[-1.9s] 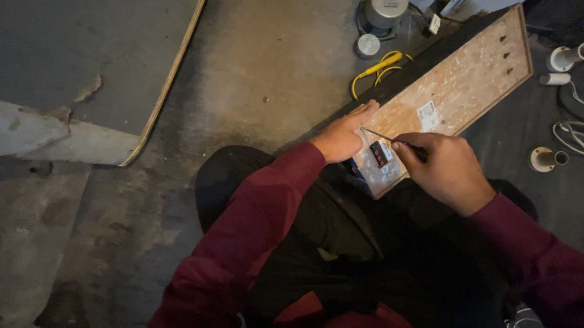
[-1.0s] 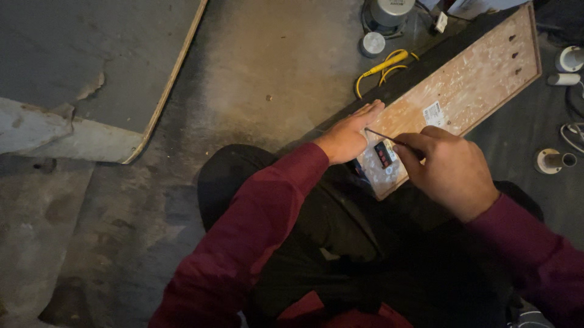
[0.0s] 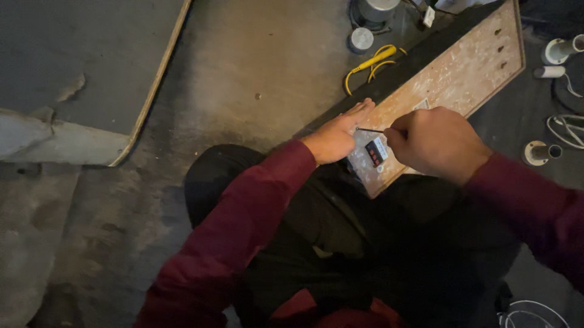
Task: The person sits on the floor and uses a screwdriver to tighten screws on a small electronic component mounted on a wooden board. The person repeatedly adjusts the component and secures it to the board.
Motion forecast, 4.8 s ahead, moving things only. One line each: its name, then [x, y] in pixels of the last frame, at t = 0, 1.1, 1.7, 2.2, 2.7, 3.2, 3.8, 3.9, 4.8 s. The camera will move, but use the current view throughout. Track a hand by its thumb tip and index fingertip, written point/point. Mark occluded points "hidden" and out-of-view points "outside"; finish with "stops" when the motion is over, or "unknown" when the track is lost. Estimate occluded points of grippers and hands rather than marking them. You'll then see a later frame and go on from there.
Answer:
left hand: [349, 139]/[369, 104] [351, 143]/[372, 105] [353, 146]/[373, 104] [353, 143]/[373, 106] [358, 146]/[374, 105] [356, 145]/[375, 105] [357, 150]/[373, 106] [356, 150]/[374, 107] [357, 144]/[376, 107]
right hand: [388, 136]/[402, 144] [383, 141]/[390, 149] [399, 148]/[400, 141] [395, 145]/[387, 161] [401, 151]/[401, 146] [398, 155]/[398, 149] [392, 150]/[391, 151] [395, 147]/[399, 147] [400, 152]/[390, 140]

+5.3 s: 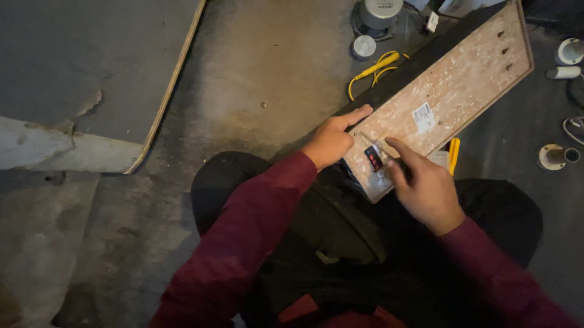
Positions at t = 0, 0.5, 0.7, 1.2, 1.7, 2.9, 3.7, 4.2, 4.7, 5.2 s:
black-handled screwdriver: [385, 155] [380, 156] [380, 154] [382, 152] [385, 145] [381, 133] [371, 132] stops
right hand: [389, 162]/[388, 142] [381, 164]/[380, 148] [381, 166]/[378, 149] [388, 166]/[384, 146] [390, 158]/[383, 141] [388, 138]/[394, 144] [393, 142]/[394, 136] [377, 137]/[394, 141] [387, 146]/[392, 138] [379, 138]/[391, 135]

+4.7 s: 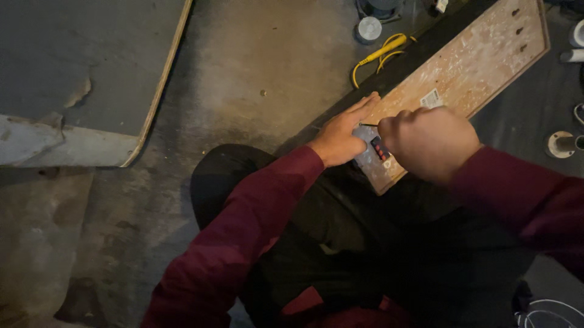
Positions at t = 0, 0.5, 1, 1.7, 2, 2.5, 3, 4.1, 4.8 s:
wooden speaker box with black sides: [443, 79] [442, 79] [441, 79] [443, 80] [447, 82] [451, 83] [464, 79] [450, 80] [450, 80]
black-handled screwdriver: [379, 126] [379, 124] [374, 125] [390, 128] [401, 126] [368, 81] [372, 96] [349, 80] [347, 73]
left hand: [359, 143]/[377, 94] [359, 145]/[378, 97] [356, 140]/[378, 95] [358, 132]/[380, 118] [354, 126]/[375, 99] [354, 97]/[367, 93] [357, 108]/[363, 101] [344, 81]/[340, 76] [343, 81]/[343, 70]
right hand: [398, 140]/[403, 132] [389, 132]/[402, 127] [393, 133]/[390, 126] [396, 128]/[393, 109] [405, 120]/[415, 116] [358, 68]/[358, 58] [378, 81]/[383, 79] [354, 74]/[355, 66] [338, 60]/[346, 43]

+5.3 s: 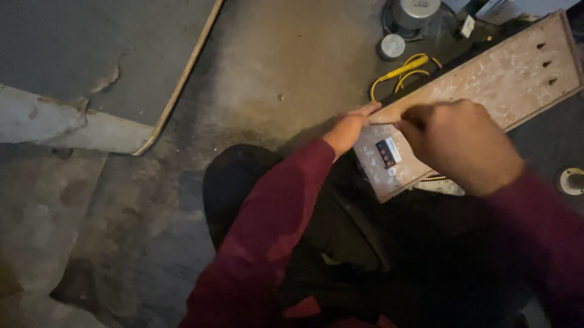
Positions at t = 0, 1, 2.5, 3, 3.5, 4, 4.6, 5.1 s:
wooden speaker box with black sides: [464, 93] [455, 97] [457, 99] [455, 99] [453, 100] [452, 98] [457, 102] [462, 101]
black-handled screwdriver: [398, 123] [402, 143] [391, 141] [386, 137] [394, 143] [386, 138] [400, 139] [413, 141]
left hand: [371, 120]/[383, 100] [370, 163]/[386, 110] [376, 162]/[390, 111] [377, 162]/[389, 110] [379, 159]/[389, 109] [381, 163]/[389, 110] [382, 158]/[398, 119] [374, 141]/[394, 132]
right hand: [395, 124]/[405, 116] [419, 151]/[408, 162] [398, 156]/[402, 160] [400, 154]/[409, 145] [399, 154]/[400, 158] [397, 157]/[400, 143] [396, 155]/[401, 149] [423, 138]/[432, 124]

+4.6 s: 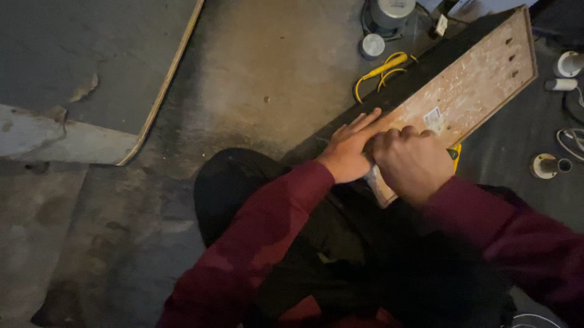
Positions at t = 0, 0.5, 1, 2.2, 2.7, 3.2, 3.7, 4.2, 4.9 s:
black-handled screwdriver: [389, 137] [402, 138] [410, 141] [392, 131] stops
left hand: [371, 156]/[385, 117] [363, 139]/[381, 129] [360, 144]/[379, 107] [361, 146]/[376, 108] [366, 150]/[378, 108] stops
right hand: [386, 152]/[390, 146] [412, 135]/[419, 120] [413, 150]/[420, 142] [398, 127]/[413, 143] [396, 133]/[413, 143] [400, 142]/[410, 140] [416, 146]/[415, 136] [407, 144]/[410, 140] [403, 139]/[413, 143]

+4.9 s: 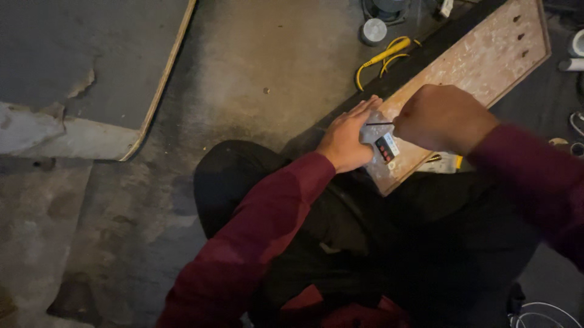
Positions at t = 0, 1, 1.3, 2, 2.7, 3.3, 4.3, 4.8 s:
black-handled screwdriver: [391, 123] [388, 127] [408, 128] [403, 136] [394, 122] stops
right hand: [402, 130]/[413, 135] [408, 143]/[407, 133] [406, 142]/[407, 127] [405, 140]/[408, 132] [401, 126]/[408, 127] [416, 135]/[412, 127] [402, 123]/[417, 131] [399, 126]/[412, 132]

